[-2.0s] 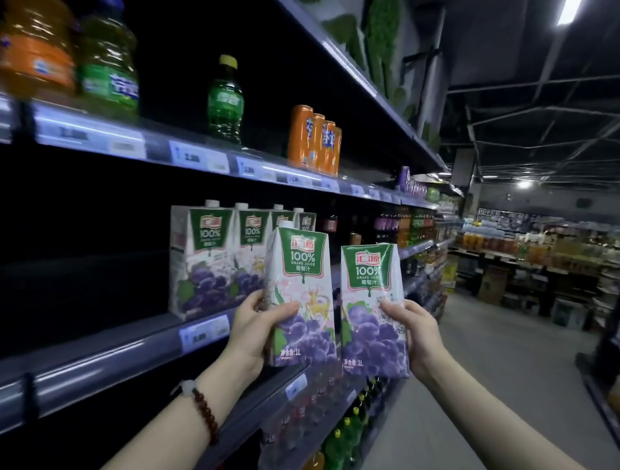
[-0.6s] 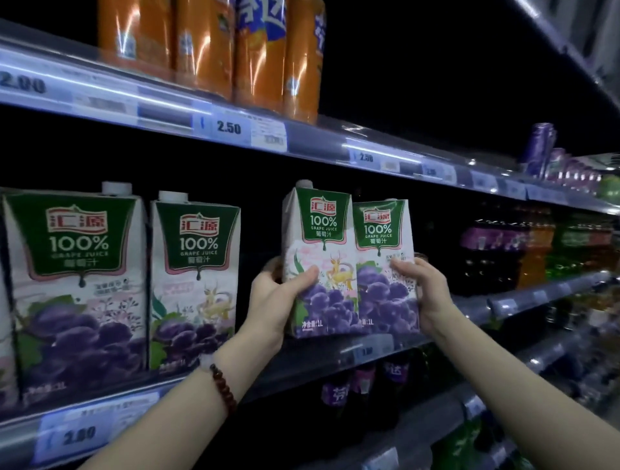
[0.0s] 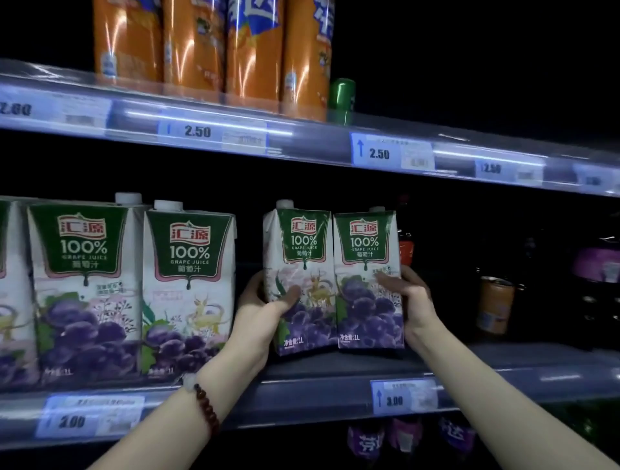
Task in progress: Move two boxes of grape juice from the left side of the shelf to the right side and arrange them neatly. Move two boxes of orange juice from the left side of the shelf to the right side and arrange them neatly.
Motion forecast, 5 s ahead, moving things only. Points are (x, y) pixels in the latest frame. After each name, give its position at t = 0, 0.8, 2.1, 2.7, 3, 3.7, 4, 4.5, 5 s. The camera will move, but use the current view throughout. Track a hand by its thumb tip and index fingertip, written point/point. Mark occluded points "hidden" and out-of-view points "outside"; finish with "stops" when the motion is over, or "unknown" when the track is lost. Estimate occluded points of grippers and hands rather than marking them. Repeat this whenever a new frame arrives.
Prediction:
grape juice carton with deer artwork: (301, 280) (317, 295) (100, 350) hidden hidden hidden hidden hidden hidden
grape juice carton with large grape bunch: (368, 279) (381, 290) hidden hidden hidden hidden hidden hidden hidden
left hand: (300, 291)/(281, 270) (303, 313)/(291, 285) outside unknown
right hand: (373, 282)/(376, 265) (387, 309)/(384, 280) outside unknown

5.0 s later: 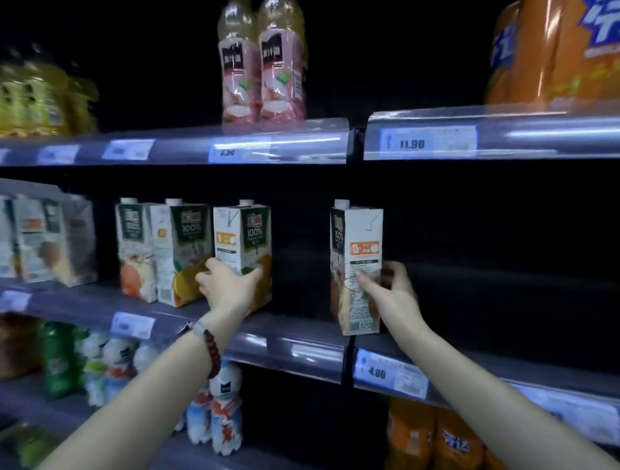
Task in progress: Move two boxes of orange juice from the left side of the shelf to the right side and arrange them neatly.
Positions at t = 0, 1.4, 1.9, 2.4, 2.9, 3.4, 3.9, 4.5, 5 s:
orange juice carton with swirl artwork: (181, 252) (181, 252) (179, 252) (183, 253) (184, 253) (155, 261) (248, 301) (473, 335) outside
orange juice carton with white blossom: (243, 257) (243, 257) (243, 257) (246, 262) (248, 264) (251, 258) (370, 313) outside outside
left hand: (260, 265)/(223, 265) (221, 258)/(216, 256) (177, 268)/(158, 260) (196, 265)/(156, 259) (193, 261)/(164, 253) (157, 263)/(144, 260) (239, 315)/(242, 290) (477, 344)/(446, 316) outside/(602, 268)
right hand: (356, 269)/(374, 262) (330, 280)/(368, 232) (266, 295)/(275, 256) (239, 274)/(251, 262) (226, 276)/(254, 255) (220, 273)/(259, 245) (331, 339)/(372, 307) (605, 406)/outside outside

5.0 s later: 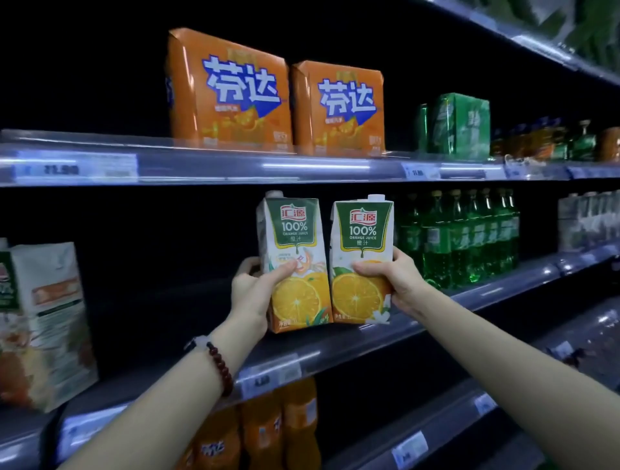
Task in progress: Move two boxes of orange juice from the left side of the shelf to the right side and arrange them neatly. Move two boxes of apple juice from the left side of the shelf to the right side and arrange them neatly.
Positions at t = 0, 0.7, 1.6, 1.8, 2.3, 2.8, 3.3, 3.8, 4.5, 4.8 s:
orange juice carton with swirl artwork: (294, 263) (337, 267) (337, 270) (337, 269) (345, 267) stops
orange juice carton with white blossom: (361, 262) (377, 265) (380, 264) (382, 262) (386, 262) (386, 262) hidden hidden hidden hidden
apple juice carton with whole apple picture: (41, 325) (41, 325) (41, 325) (41, 325) (41, 325) (41, 325) (47, 321) outside outside outside
left hand: (297, 265)/(274, 260) (354, 265)/(325, 260) (355, 275)/(327, 264) (345, 281)/(322, 271) (256, 309)/(256, 305) (25, 377)/(22, 369) outside outside outside outside
right hand: (351, 272)/(360, 252) (385, 268)/(380, 251) (388, 268)/(389, 260) (390, 266)/(408, 256) (321, 298)/(326, 287) (93, 336)/(121, 320) (4, 342)/(66, 311) outside outside outside

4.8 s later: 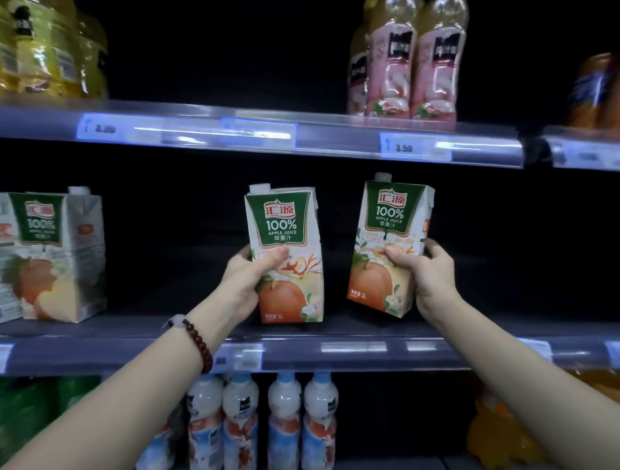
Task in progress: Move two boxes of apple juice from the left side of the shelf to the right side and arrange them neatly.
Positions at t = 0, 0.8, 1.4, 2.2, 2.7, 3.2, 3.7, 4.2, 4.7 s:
apple juice carton with whole apple picture: (390, 247) (443, 268) (441, 270) (453, 271) stops
apple juice carton with whole apple picture: (285, 255) (388, 268) stops
apple juice carton with sliced apple picture: (58, 256) (58, 256) (58, 256) (58, 256) (58, 256) (58, 256) (71, 259) (96, 257) (115, 255)
left hand: (288, 255)/(281, 245) (401, 264)/(375, 255) (406, 265)/(370, 259) (358, 278)/(357, 280) (171, 331)/(172, 336) outside outside (13, 272)/outside (18, 290)/outside
right hand: (383, 254)/(399, 239) (452, 281)/(444, 256) (454, 281)/(439, 258) (452, 288)/(468, 282) (267, 333)/(273, 324) (64, 303)/(80, 291) (33, 262)/(105, 250) (60, 268)/(110, 252) (89, 265)/(128, 247)

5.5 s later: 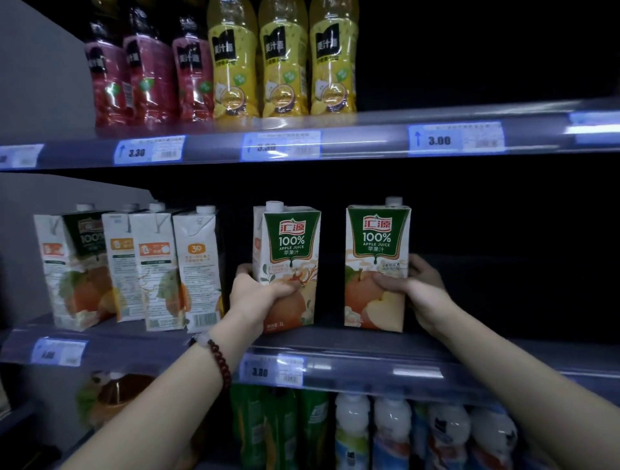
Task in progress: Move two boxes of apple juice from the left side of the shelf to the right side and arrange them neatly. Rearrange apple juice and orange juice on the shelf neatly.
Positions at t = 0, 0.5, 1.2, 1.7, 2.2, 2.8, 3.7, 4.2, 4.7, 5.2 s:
apple juice carton with sliced apple picture: (377, 267) (452, 267) outside (618, 288) outside outside stops
apple juice carton with whole apple picture: (287, 267) (360, 268) (524, 276) (528, 284) (534, 285) (527, 284) stops
orange juice carton with white blossom: (200, 271) (200, 271) (200, 271) (200, 271) (200, 271) (200, 271) (200, 271) (200, 271) (220, 270) (220, 270)
left hand: (301, 286)/(269, 270) (377, 291)/(345, 263) (551, 295)/(505, 270) (560, 305)/(508, 280) (582, 303)/(509, 282) (481, 349)/(484, 333) (156, 340)/(154, 338) (173, 274)/(133, 248) (177, 284)/(148, 255) (171, 285)/(143, 258)
right hand: (372, 282)/(383, 260) (444, 285)/(470, 260) (611, 285)/outside (614, 300)/(602, 278) outside/(619, 285) outside (234, 311)/(244, 302) (166, 276)/(228, 243) (222, 276)/(233, 249) (205, 281)/(239, 246)

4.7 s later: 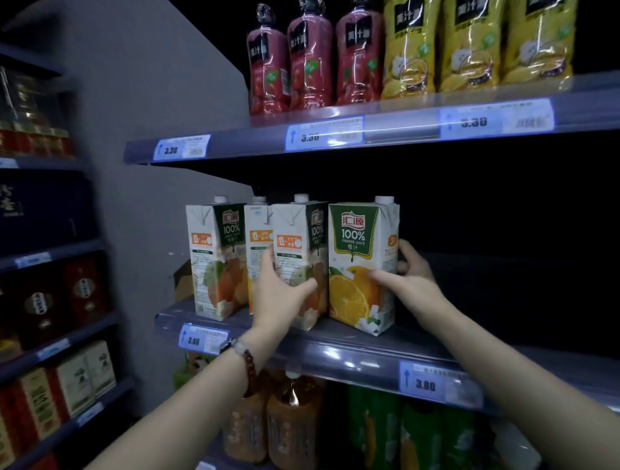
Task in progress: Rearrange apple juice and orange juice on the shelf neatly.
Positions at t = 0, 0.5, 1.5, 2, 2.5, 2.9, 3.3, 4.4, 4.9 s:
apple juice carton with sliced apple picture: (299, 265) (299, 266) (434, 261) outside outside outside outside hidden hidden
orange juice carton with white blossom: (363, 266) (363, 267) (578, 294) outside outside outside hidden hidden hidden
left hand: (315, 280)/(283, 247) (311, 280)/(282, 251) (447, 276)/(408, 239) outside/(615, 251) outside outside outside unknown
right hand: (364, 274)/(375, 244) (349, 278)/(378, 242) (552, 302)/(605, 260) outside outside outside unknown

